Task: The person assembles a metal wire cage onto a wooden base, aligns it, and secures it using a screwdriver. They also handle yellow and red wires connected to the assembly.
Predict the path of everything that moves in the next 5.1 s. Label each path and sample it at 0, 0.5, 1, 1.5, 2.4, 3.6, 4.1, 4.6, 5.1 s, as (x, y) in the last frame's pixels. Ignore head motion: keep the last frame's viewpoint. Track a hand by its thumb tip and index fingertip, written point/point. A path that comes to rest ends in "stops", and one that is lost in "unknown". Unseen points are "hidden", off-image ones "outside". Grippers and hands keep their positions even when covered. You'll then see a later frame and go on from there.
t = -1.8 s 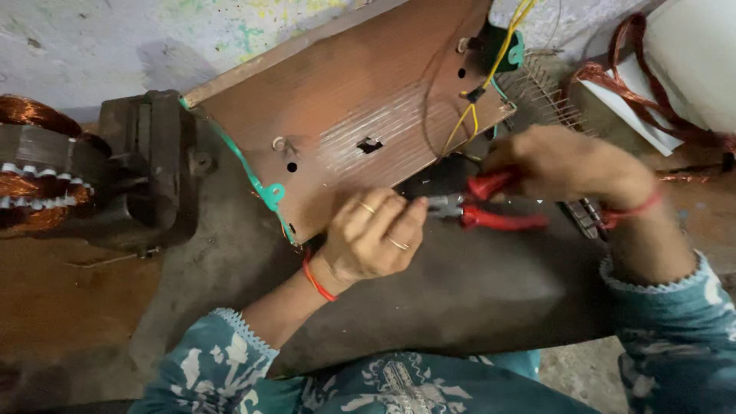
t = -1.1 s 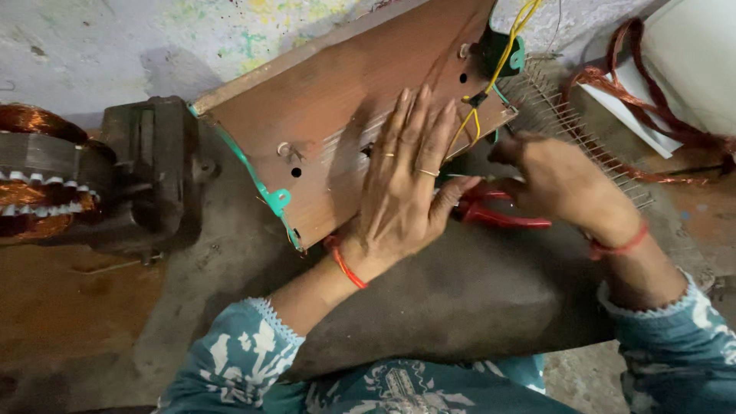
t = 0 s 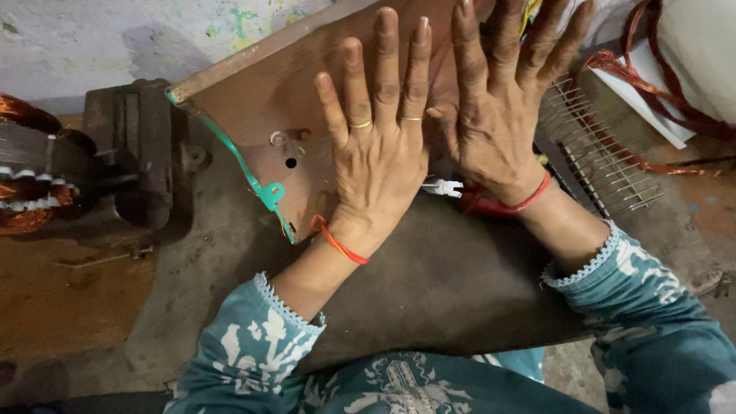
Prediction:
brown curved reflector base with green ends: (322, 98) (344, 105) (329, 90) (323, 86) (366, 102) (376, 110) (369, 123) (368, 118) (349, 88)
left hand: (420, 105)/(421, 38) (434, 165)/(423, 87) (410, 144)/(421, 99) (410, 139)/(420, 97) (402, 142)/(404, 126) (352, 149)/(328, 129) (240, 84)/(203, 49) (279, 106)/(268, 80) (263, 128)/(258, 114)
right hand: (426, 100)/(467, 8) (460, 76)/(470, 59) (517, 20)/outside (505, 29)/(512, 32) (516, 59)/(533, 71) (522, 76)/(508, 65) (517, 80)/(500, 64) (509, 79)/(480, 49) (526, 65)/outside

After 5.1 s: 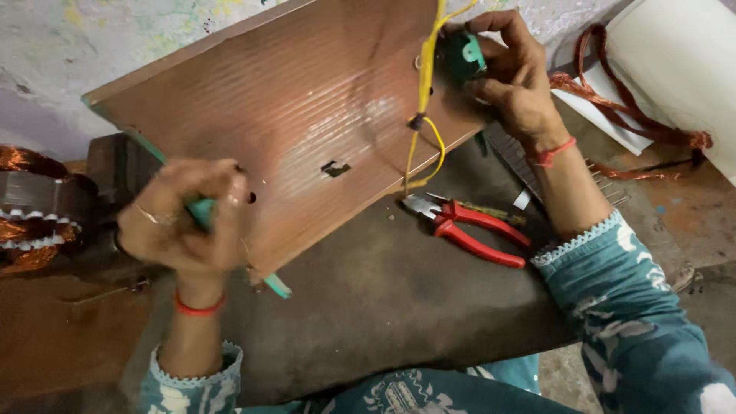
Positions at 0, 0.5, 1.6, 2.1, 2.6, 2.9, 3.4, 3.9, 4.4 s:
brown curved reflector base with green ends: (311, 129) (303, 132) (296, 146) (288, 143) (288, 146) (294, 143) (298, 137) (290, 136) (291, 134)
metal wire cage: (598, 182) (598, 182) (598, 182) (598, 182) (598, 182) (598, 182) (598, 182) (598, 182) (524, 131)
twisted yellow wire: (427, 80) (427, 80) (446, 93) (457, 127) (470, 165) (424, 255) (457, 252) stops
left hand: (227, 171)/(222, 160) (299, 196)/(279, 185) (375, 179)/(377, 131) (373, 177)/(375, 129) (372, 179)/(376, 132) (378, 184)/(376, 135) (394, 191)/(380, 138) (396, 193)/(380, 139) (387, 189)/(380, 139)
right hand: (475, 95)/(471, 29) (453, 102)/(461, 43) (458, 69)/(465, 73) unknown

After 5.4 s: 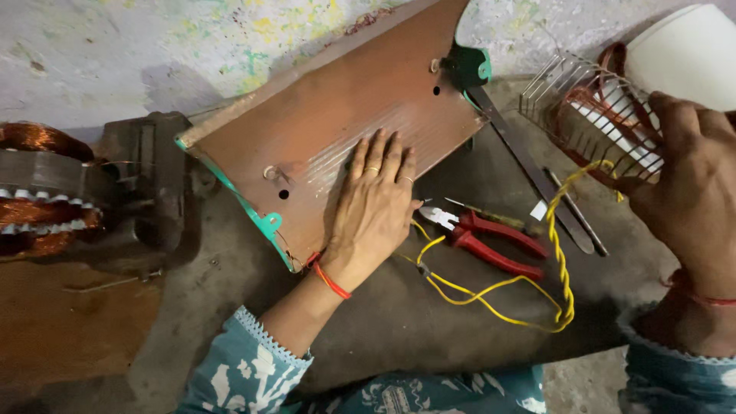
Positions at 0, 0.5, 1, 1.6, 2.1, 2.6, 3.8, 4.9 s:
metal wire cage: (604, 121) (598, 145) (613, 109) (526, 104) (447, 102) (441, 103) (394, 135) (376, 147)
twisted yellow wire: (546, 270) (546, 270) (546, 270) (546, 270) (477, 238) (485, 239) (536, 212) (536, 212)
left hand: (418, 204)/(408, 147) (427, 206)/(420, 154) (482, 203)/(489, 171) (423, 144)/(373, 102) (375, 133)/(365, 153) (375, 134)/(348, 160) (350, 195)/(329, 208) (406, 151)/(409, 94)
right hand: (604, 160)/(656, 103) (576, 145)/(594, 117) (587, 138)/(622, 102) (501, 141)/(519, 131) (440, 183)/(452, 165) (479, 243)/(472, 242) (518, 90)/(519, 81) (490, 98)/(502, 94)

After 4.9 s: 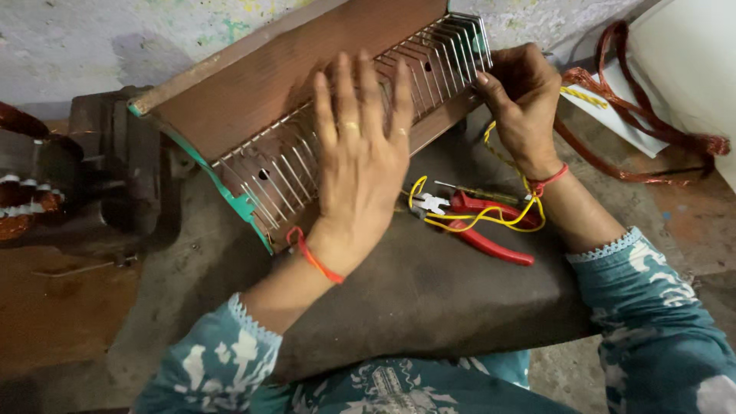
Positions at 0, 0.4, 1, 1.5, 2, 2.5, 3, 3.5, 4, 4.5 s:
left hand: (390, 129)/(392, 67) (386, 135)/(387, 83) (385, 135)/(391, 86) (364, 137)/(345, 72) (371, 160)/(336, 76) (370, 160)/(339, 81) (367, 156)/(344, 83) (357, 143)/(344, 86) (356, 135)/(348, 89) (358, 136)/(344, 86)
right hand: (480, 75)/(492, 71) (472, 83)/(483, 82) (470, 83)/(480, 81) (498, 73)/(499, 58) (485, 85)/(481, 77) (469, 112)/(484, 90) (512, 77)/(514, 85) (623, 41)/(505, 113) (487, 73)/(494, 41) (488, 61)/(470, 55)

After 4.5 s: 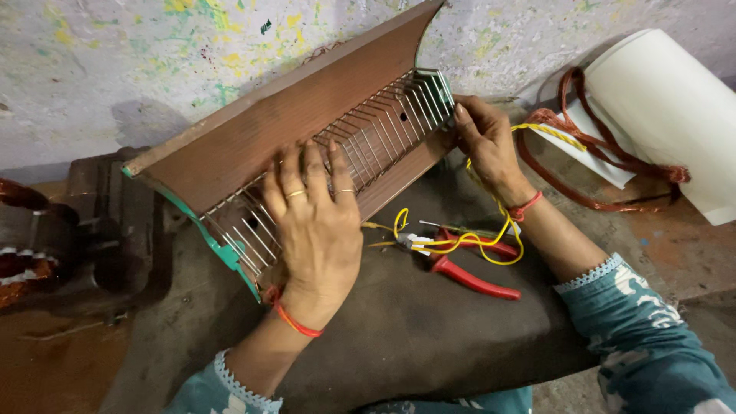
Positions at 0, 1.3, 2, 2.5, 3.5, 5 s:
brown curved reflector base with green ends: (299, 146) (299, 146) (299, 146) (299, 145) (297, 145) (361, 201)
metal wire cage: (331, 168) (331, 170) (330, 167) (331, 168) (328, 167) (386, 211)
left hand: (343, 187)/(327, 145) (355, 190)/(340, 137) (332, 190)/(312, 134) (342, 199)/(313, 142) (349, 241)/(299, 223) (326, 295)/(211, 282)
right hand: (458, 111)/(442, 106) (422, 154)/(464, 88) (425, 153)/(465, 93) (425, 150)/(459, 95) (459, 139)/(472, 97) (528, 215)/(576, 156)

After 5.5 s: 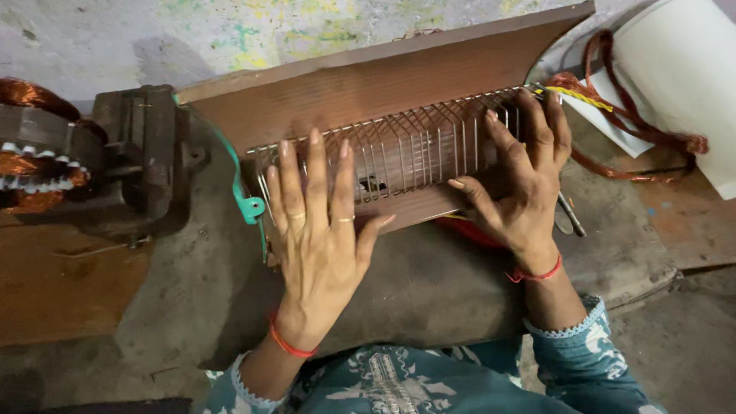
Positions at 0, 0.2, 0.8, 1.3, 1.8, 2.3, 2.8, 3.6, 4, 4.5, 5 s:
brown curved reflector base with green ends: (377, 140) (379, 132) (381, 140) (374, 151) (386, 166) (381, 156) (376, 145) (385, 142) (388, 133) (384, 118) (385, 113)
metal wire cage: (400, 152) (401, 148) (405, 151) (400, 158) (406, 169) (403, 161) (399, 151) (396, 146) (400, 142) (393, 131) (393, 130)
left hand: (389, 212)/(341, 146) (385, 195)/(351, 129) (354, 199)/(380, 150) (348, 205)/(376, 157) (349, 226)/(377, 169) (357, 221)/(375, 177) (344, 206)/(369, 164) (380, 201)/(355, 141) (376, 186)/(365, 132) (371, 182)/(358, 126) (375, 175)/(360, 124)
right hand: (448, 178)/(489, 117) (447, 175)/(488, 114) (439, 181)/(491, 111) (441, 186)/(491, 112) (508, 166)/(576, 94) (520, 119)/(513, 112) (522, 124)/(509, 107) (475, 178)/(554, 70) (478, 174)/(556, 71) (488, 158)/(554, 65) (493, 158)/(546, 70)

